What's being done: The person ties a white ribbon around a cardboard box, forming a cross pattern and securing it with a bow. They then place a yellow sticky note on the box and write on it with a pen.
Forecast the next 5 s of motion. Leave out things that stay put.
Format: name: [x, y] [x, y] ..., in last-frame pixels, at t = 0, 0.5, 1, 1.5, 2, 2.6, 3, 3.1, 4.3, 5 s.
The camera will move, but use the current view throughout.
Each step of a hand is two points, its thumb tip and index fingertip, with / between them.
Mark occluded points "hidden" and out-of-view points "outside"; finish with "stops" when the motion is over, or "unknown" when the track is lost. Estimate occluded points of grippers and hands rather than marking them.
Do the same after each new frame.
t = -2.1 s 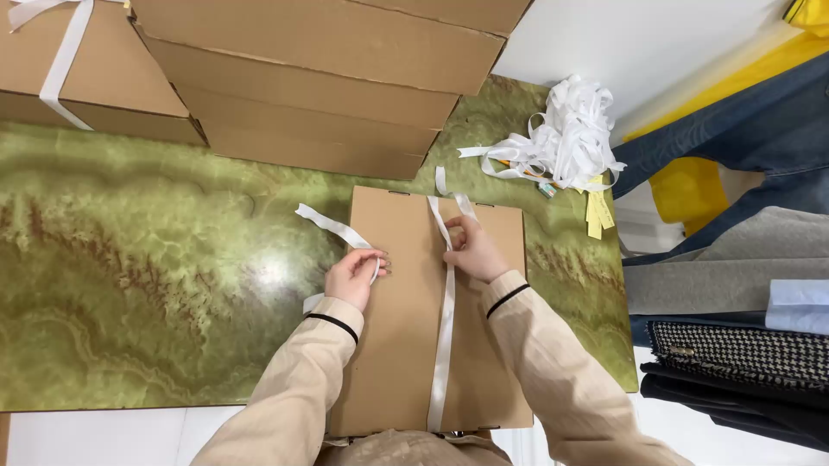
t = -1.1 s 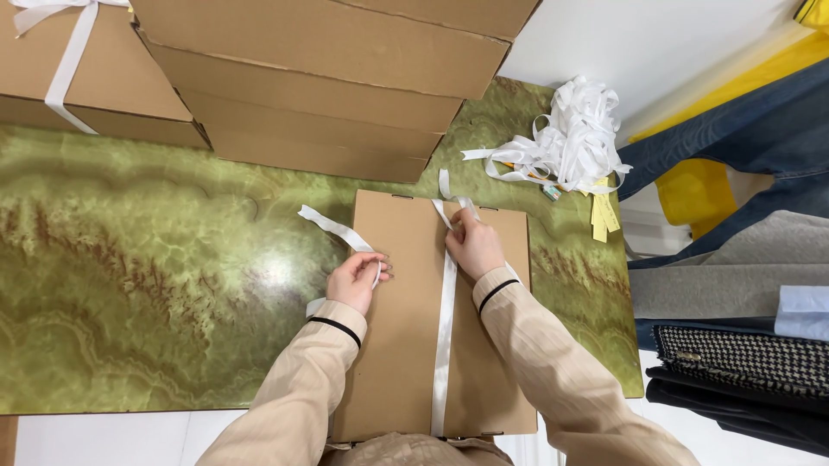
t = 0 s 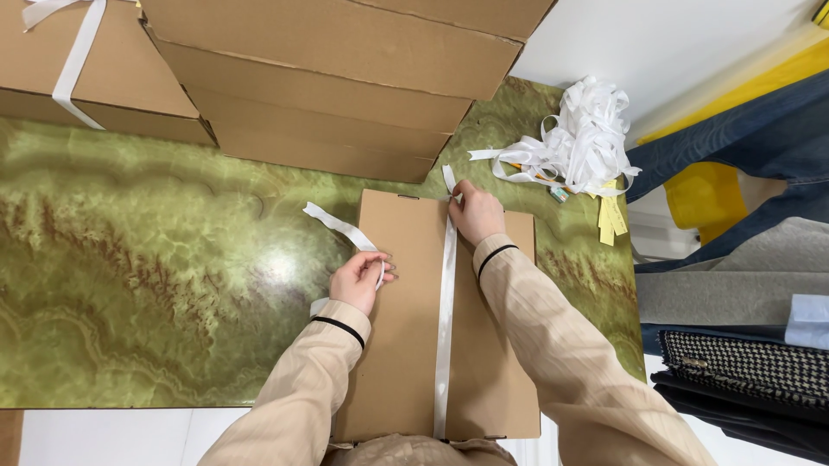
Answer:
white satin ribbon: [448, 291] [444, 291] [442, 289] [447, 294] [447, 292] [447, 303] [449, 310] [450, 309] [459, 301] [462, 302]
left hand: [379, 263]/[387, 257] [379, 262]/[388, 257] [380, 263]/[388, 257] [380, 263]/[388, 258] [380, 262]/[388, 258] [399, 285]/[405, 270] [429, 316]/[440, 310] [434, 323]/[447, 316] [436, 305]/[437, 306] [415, 308]/[413, 303]
right hand: [454, 202]/[458, 197] [455, 197]/[454, 196] [452, 194]/[455, 195] [471, 192]/[473, 187] [457, 197]/[459, 206] [418, 249]/[412, 262] [412, 280]/[408, 278] [436, 267]/[431, 269] [543, 262]/[544, 277] [547, 248]/[554, 277]

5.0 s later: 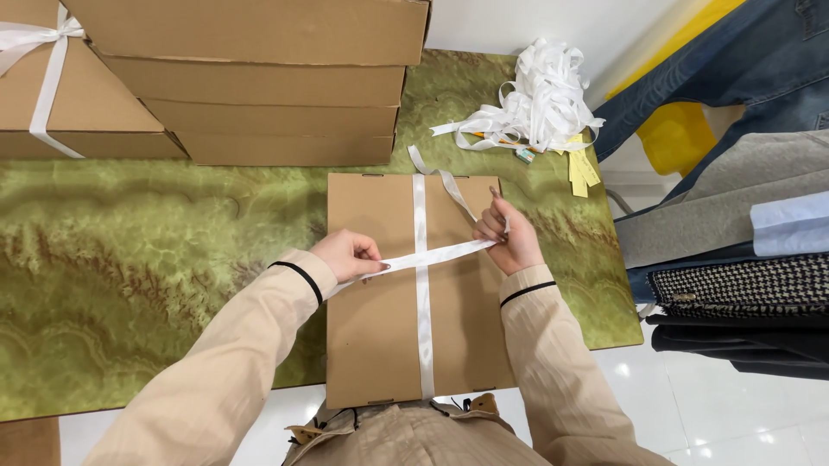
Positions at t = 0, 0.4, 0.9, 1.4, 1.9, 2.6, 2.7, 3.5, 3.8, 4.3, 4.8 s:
white satin ribbon: [422, 260] [422, 269] [424, 275] [424, 285] [418, 276] [420, 287] [420, 291] stops
left hand: [379, 272]/[378, 268] [375, 285]/[377, 267] [392, 290]/[394, 287] [379, 266]/[380, 269] [373, 283]/[372, 293] [369, 281]/[372, 254] [397, 289]/[401, 269] [382, 299]/[382, 306] [400, 303]/[401, 309] stops
right hand: [494, 197]/[506, 222] [510, 184]/[519, 210] [508, 181]/[499, 201] [429, 252]/[424, 227] [403, 281]/[402, 293] [416, 286]/[418, 292] [407, 288]/[408, 293] [419, 291]/[420, 295] [414, 293]/[415, 298] [435, 278]/[442, 279] [418, 311]/[429, 308]

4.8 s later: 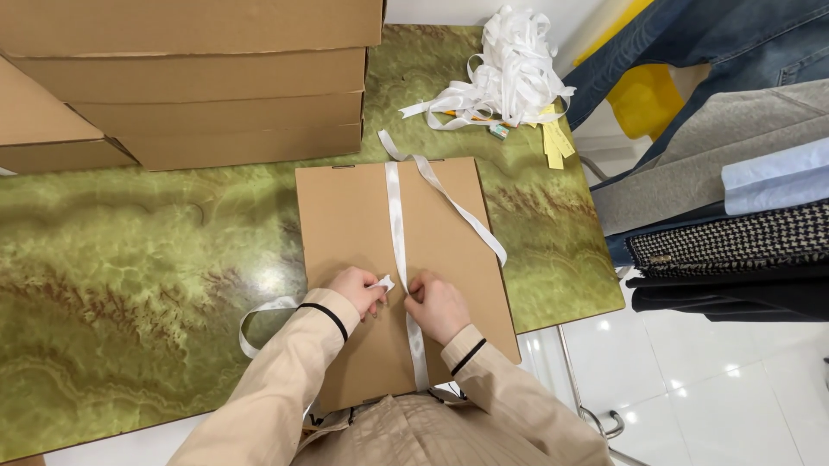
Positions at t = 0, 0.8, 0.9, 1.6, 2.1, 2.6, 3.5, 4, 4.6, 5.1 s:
white satin ribbon: [404, 285] [403, 285] [407, 285] [423, 278] stops
left hand: [383, 295]/[383, 303] [402, 283]/[405, 297] [401, 279]/[403, 296] [421, 266]/[420, 287] [438, 252]/[421, 298] [435, 251]/[421, 297] [430, 272]/[425, 294] [422, 276]/[423, 285] stops
right hand: [403, 299]/[414, 294] [408, 297]/[404, 292] [415, 293]/[411, 289] [438, 274]/[429, 278] [441, 277]/[431, 282] [440, 280]/[432, 277] stops

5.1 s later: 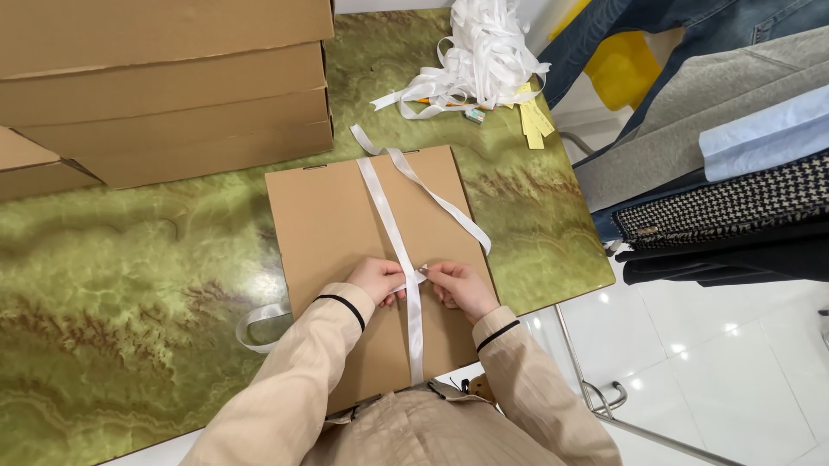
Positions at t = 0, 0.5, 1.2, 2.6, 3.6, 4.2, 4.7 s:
white satin ribbon: [412, 278] [405, 273] [398, 276] [395, 281] [391, 269] [388, 261] [386, 259]
left hand: [405, 280]/[411, 284] [387, 278]/[394, 269] [397, 281]/[392, 245] [397, 289]/[393, 252] [380, 256]/[378, 245] [376, 230]/[374, 223] [311, 237]/[338, 259]
right hand: [428, 272]/[423, 274] [474, 255]/[471, 255] [510, 251]/[510, 255] [492, 207]/[504, 202] [405, 224]/[402, 218] [399, 237]/[387, 247] [408, 229]/[390, 230]

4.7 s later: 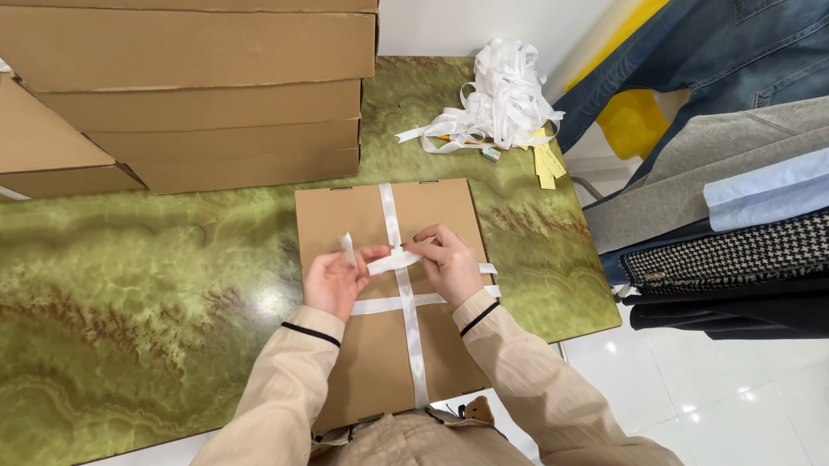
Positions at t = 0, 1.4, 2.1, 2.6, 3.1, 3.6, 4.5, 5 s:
left hand: [336, 251]/[359, 273] [386, 273]/[387, 284] [394, 272]/[393, 281] [397, 273]/[395, 284] [387, 278]/[383, 287] [392, 277]/[393, 285] [396, 259]/[403, 275] [384, 250]/[388, 266]
right hand: [425, 252]/[409, 252] [461, 267]/[439, 238] [409, 262]/[406, 262] [438, 254]/[437, 258] [418, 258]/[418, 261] [413, 262]/[413, 264] [417, 257]/[412, 259] [408, 246]/[403, 253]

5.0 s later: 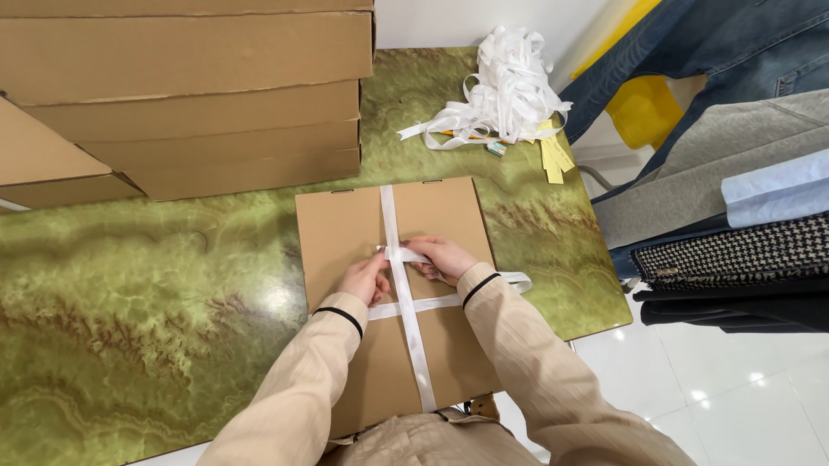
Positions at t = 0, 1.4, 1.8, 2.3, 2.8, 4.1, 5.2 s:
left hand: [383, 251]/[389, 266] [291, 265]/[291, 267] [287, 274]/[281, 273] [288, 274]/[285, 277] [291, 272]/[294, 280] [291, 277]/[295, 284] [276, 273]/[280, 278]
right hand: [408, 246]/[403, 253] [454, 247]/[444, 233] [460, 232]/[454, 219] [514, 267]/[508, 267] [497, 265]/[497, 263] [497, 267]/[497, 261] [500, 262]/[497, 246]

